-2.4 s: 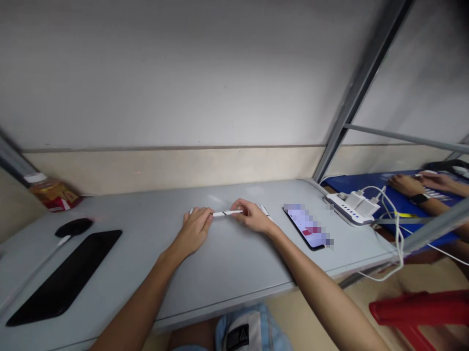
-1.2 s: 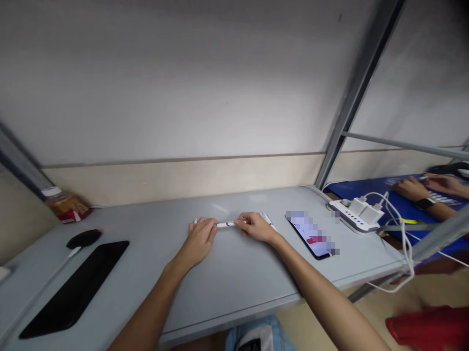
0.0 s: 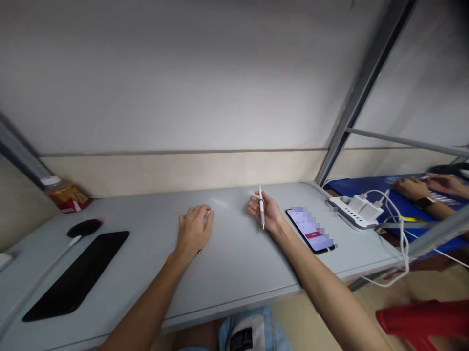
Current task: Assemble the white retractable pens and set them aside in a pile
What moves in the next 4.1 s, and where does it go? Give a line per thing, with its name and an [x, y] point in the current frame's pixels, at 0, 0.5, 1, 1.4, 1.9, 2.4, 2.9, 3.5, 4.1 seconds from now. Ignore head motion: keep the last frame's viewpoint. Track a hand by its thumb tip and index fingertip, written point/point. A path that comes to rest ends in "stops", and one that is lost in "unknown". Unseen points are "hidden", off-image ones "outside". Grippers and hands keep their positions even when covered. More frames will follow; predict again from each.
white retractable pen: [262, 208] [263, 209] [263, 208] [261, 209] [259, 212] [257, 223] [258, 218] [258, 218] hidden
white retractable pen: hidden [207, 227] [207, 227] [207, 227] [207, 227] [207, 227] [207, 227] [222, 225] [227, 216]
left hand: [211, 215]/[211, 214] [207, 221]/[204, 220] [211, 222]/[206, 221] [212, 224]/[206, 222] [213, 223]/[207, 222] [214, 222]/[207, 221] [214, 223]/[206, 224] [226, 226]/[221, 228] [216, 218]/[216, 222]
right hand: [259, 192]/[257, 195] [261, 191]/[260, 187] [260, 192]/[258, 188] [257, 193]/[254, 189] [256, 194]/[255, 193] [254, 207]/[254, 207] [258, 205]/[257, 203] [231, 224]/[224, 215] [237, 210]/[237, 225]

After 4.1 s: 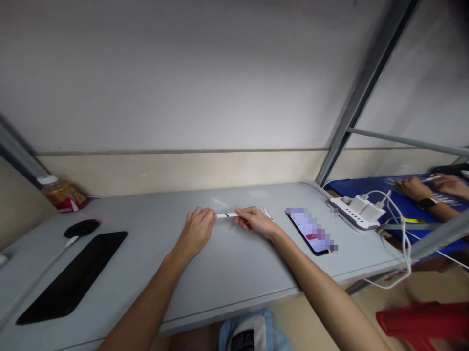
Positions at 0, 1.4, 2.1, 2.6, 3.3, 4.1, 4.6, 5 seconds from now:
left hand: [216, 218]/[216, 222] [219, 221]/[219, 223] [218, 220]/[218, 227] [218, 221]/[225, 216] [215, 220]/[220, 219] stops
right hand: [236, 210]/[237, 225] [238, 218]/[235, 217] [239, 219]/[234, 220] [246, 212]/[238, 212] [246, 209]/[239, 207] [236, 219]/[235, 216] [235, 216]/[234, 214] [238, 212]/[239, 219]

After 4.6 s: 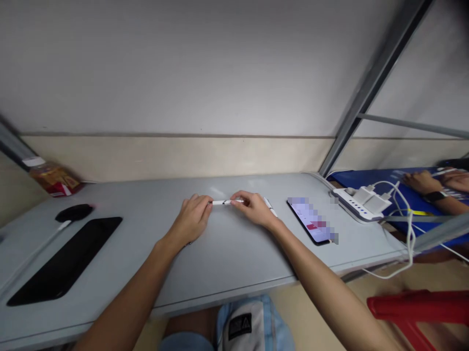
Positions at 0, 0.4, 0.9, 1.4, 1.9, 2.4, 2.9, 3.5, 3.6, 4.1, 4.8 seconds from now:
white retractable pen: [224, 202] [226, 204] [224, 202] [224, 201] [224, 202] [224, 202] [222, 205] [255, 198] [257, 197] stops
left hand: [213, 206]/[215, 208] [213, 207]/[216, 209] [213, 206]/[214, 209] [213, 206]/[215, 208] [212, 206]/[214, 208] [212, 207]/[214, 210] [209, 208]/[211, 215] [211, 205]/[212, 206] [206, 205]/[205, 204] [198, 206]/[197, 206] [203, 208]/[200, 208]
right hand: [232, 203]/[232, 202] [235, 200]/[237, 207] [234, 205]/[234, 200] [235, 202]/[235, 200] [235, 200]/[237, 205] [232, 205]/[234, 200] [231, 208]/[229, 205] [253, 180]/[248, 179] [255, 179]/[253, 174] stops

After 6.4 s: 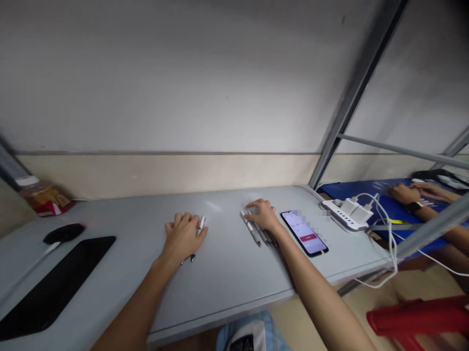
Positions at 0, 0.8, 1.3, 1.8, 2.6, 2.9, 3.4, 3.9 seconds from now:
white retractable pen: [200, 229] [200, 229] [200, 229] [202, 228] [227, 218] stops
left hand: [205, 227]/[198, 230] [206, 227]/[198, 230] [207, 227]/[198, 230] [207, 228]/[198, 234] [216, 223]/[217, 224] [213, 223]/[214, 224] [204, 224]/[209, 231] [211, 222]/[211, 228]
right hand: [245, 216]/[247, 208] [250, 211]/[250, 203] [251, 217]/[249, 210] [251, 212]/[250, 207] [237, 210]/[242, 224] [235, 211]/[236, 228] [232, 216]/[238, 229] [231, 216]/[231, 223]

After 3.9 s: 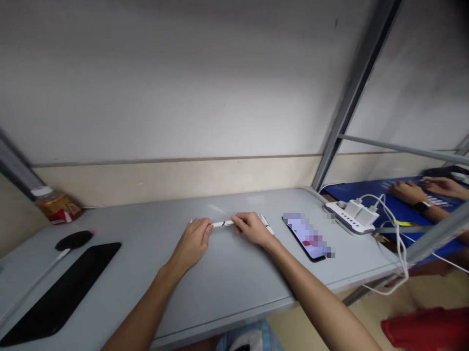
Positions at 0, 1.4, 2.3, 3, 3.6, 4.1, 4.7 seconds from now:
left hand: [212, 228]/[213, 234] [213, 228]/[213, 234] [212, 228]/[218, 224] [214, 229]/[216, 228] [215, 230]/[216, 233] stops
right hand: [232, 222]/[232, 229] [234, 222]/[233, 229] [247, 217]/[238, 215] [238, 220]/[228, 219] [234, 219]/[231, 223] [233, 226]/[233, 219] [234, 225]/[235, 220]

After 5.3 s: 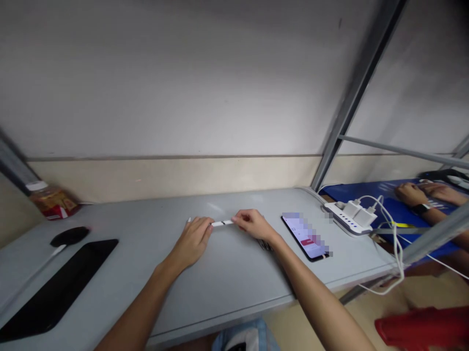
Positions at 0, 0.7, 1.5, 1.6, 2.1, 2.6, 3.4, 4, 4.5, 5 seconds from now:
white retractable pen: [223, 222] [223, 222] [233, 215] [247, 219] [251, 218] [251, 219] [252, 218] [252, 221] [252, 224] [249, 230]
left hand: [213, 228]/[216, 230] [212, 228]/[214, 232] [218, 230]/[220, 231] [219, 232]/[221, 235] [209, 234]/[216, 230] [206, 230]/[209, 226] [194, 227]/[190, 225] [196, 226]/[191, 226] [192, 229]/[191, 226] [197, 231]/[194, 230]
right hand: [233, 223]/[235, 226] [233, 221]/[238, 229] [238, 208]/[238, 213] [244, 202]/[241, 206] [249, 201]/[248, 197] [249, 200]/[248, 197] [251, 199]/[249, 195] [249, 201]/[248, 198] [245, 207]/[245, 207] [245, 211]/[244, 213]

